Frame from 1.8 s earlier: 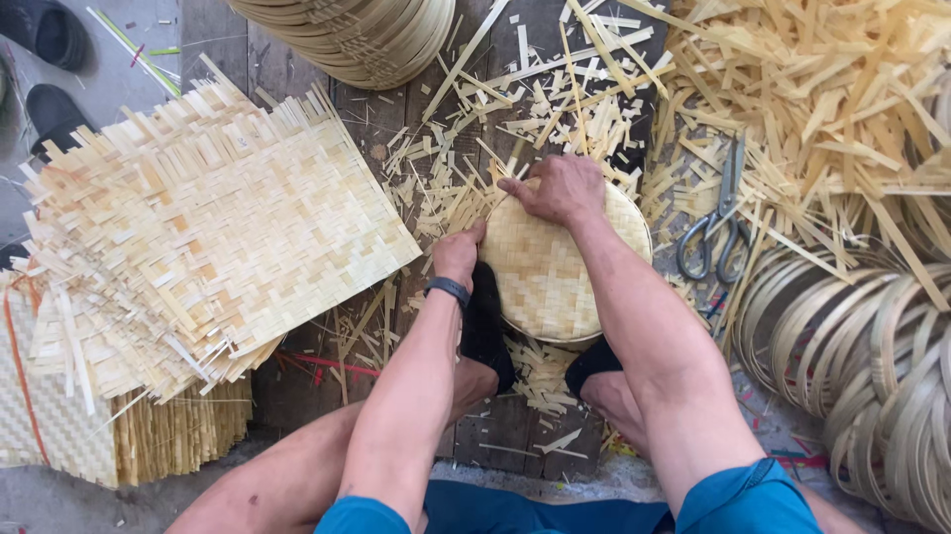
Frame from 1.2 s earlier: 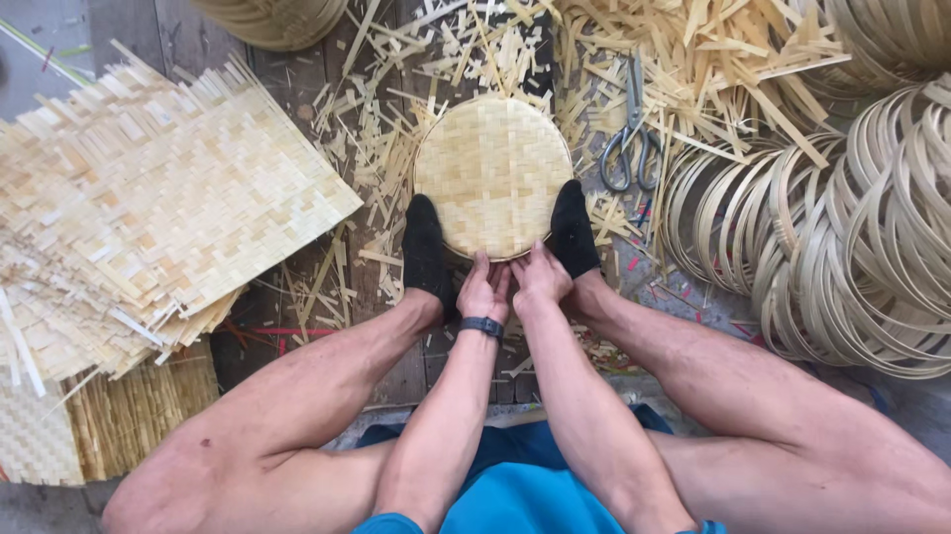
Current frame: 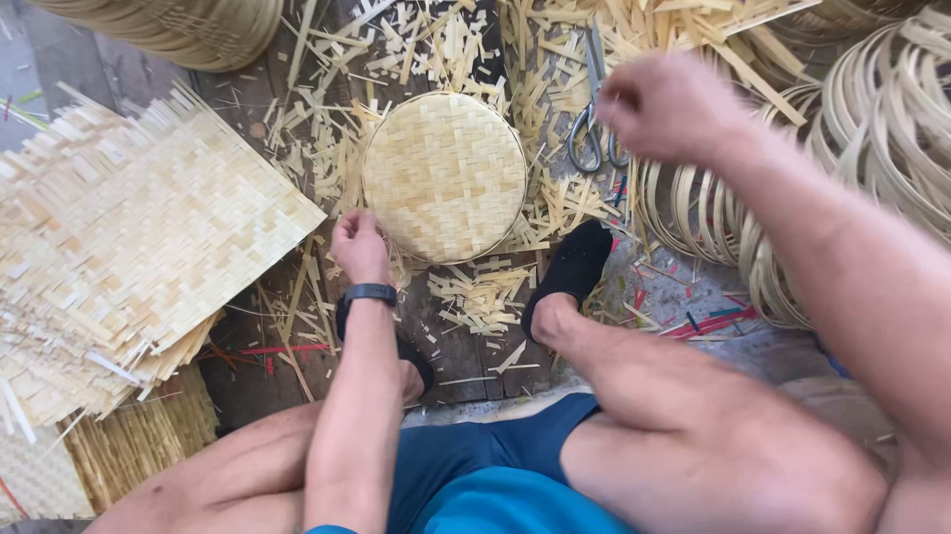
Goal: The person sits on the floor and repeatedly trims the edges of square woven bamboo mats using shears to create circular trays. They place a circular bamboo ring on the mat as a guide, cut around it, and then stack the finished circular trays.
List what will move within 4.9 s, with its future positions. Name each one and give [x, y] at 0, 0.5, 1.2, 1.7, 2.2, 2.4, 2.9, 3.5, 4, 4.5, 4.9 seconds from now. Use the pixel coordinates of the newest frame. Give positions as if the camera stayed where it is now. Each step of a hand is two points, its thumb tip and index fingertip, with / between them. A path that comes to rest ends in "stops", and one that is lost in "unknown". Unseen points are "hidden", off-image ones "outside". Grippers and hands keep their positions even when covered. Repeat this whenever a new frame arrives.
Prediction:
round woven bamboo tray: [444, 178] [437, 162] [470, 171] [452, 166] [463, 173] [473, 181] [476, 183] [477, 187] [474, 194] stops
round wooden mold with block handle: hidden hidden [469, 174] [455, 163] [465, 170] [474, 178] [476, 179] [478, 185] [476, 191] stops
large metal shears: [597, 111] [597, 111] [597, 111] [595, 120] [606, 207] [586, 210] [564, 161] [567, 155] [566, 152] [556, 148] [555, 149]
left hand: [370, 212]/[364, 212] [349, 156]/[357, 163] [428, 176]/[385, 164] [493, 186]/[418, 112] [503, 192]/[436, 125] [516, 186]/[438, 139] [516, 191]/[439, 137] [510, 218]/[464, 134] [487, 243]/[488, 146] [515, 207]/[433, 149] [501, 230]/[448, 145]
right hand: [608, 107]/[611, 103] [521, 151]/[503, 146] [569, 166]/[569, 162] [588, 172]/[614, 153] [595, 231]/[621, 232] [571, 230]/[604, 218] [574, 181]/[601, 174] [585, 170]/[601, 166] [585, 156]/[602, 157] [579, 156]/[589, 148] [579, 160]/[594, 154]

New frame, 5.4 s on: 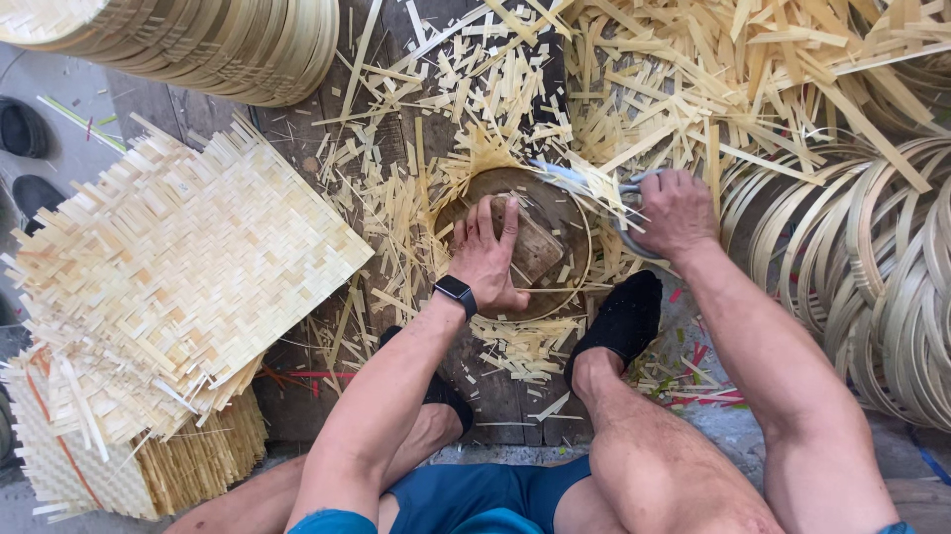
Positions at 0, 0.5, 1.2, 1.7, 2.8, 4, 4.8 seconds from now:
large metal shears: [609, 188] [603, 187] [621, 190] [612, 196] [611, 191] [597, 191] [685, 110]
left hand: [521, 302]/[514, 198] [559, 259]/[487, 202] [547, 281]/[512, 203] [534, 303]/[536, 219] [545, 258]/[467, 201] [528, 309]/[520, 216] [522, 299]/[512, 216]
right hand: [631, 201]/[651, 192] [643, 182]/[646, 180] [632, 219]/[666, 187] [640, 199]/[654, 199] [635, 186]/[646, 195] [632, 200]/[643, 198] [667, 150]/[683, 164]

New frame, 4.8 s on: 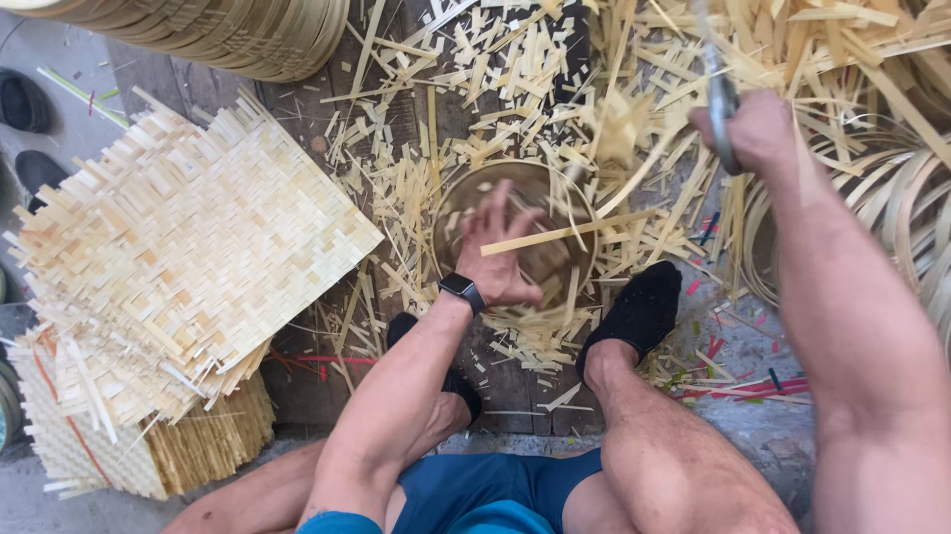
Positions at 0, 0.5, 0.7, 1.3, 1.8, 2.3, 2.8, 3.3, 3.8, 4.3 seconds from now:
round woven bamboo tray: [514, 240] [503, 210] [502, 213] [501, 203] [515, 221] [507, 219] [506, 221] [504, 224] stops
round wooden mold with block handle: [516, 239] [504, 205] [503, 204] [503, 191] [515, 219] [515, 219] [515, 219] [515, 219] [512, 225] [503, 230]
large metal shears: [718, 92] [705, 256] [689, 171] outside [699, 128] stops
long curved bamboo strip: hidden hidden hidden hidden hidden hidden [800, 68] [780, 59] stops
left hand: [536, 290]/[528, 204] [538, 216]/[469, 177] [538, 220]/[471, 180] [538, 212]/[478, 168] [543, 150]/[536, 138] [543, 154]/[536, 143] [555, 163]/[545, 152] [560, 165]/[551, 157] [561, 166]/[550, 156] [449, 182]/[442, 171]
right hand: [695, 134]/[711, 149] [719, 278]/[728, 266] [702, 195]/[711, 184] [729, 1]/[745, 23] [590, 256]/[647, 176] [625, 199]/[661, 145] [704, 128]/[755, 117] [666, 167]/[697, 156] [575, 231]/[586, 236] [570, 247]/[584, 247]

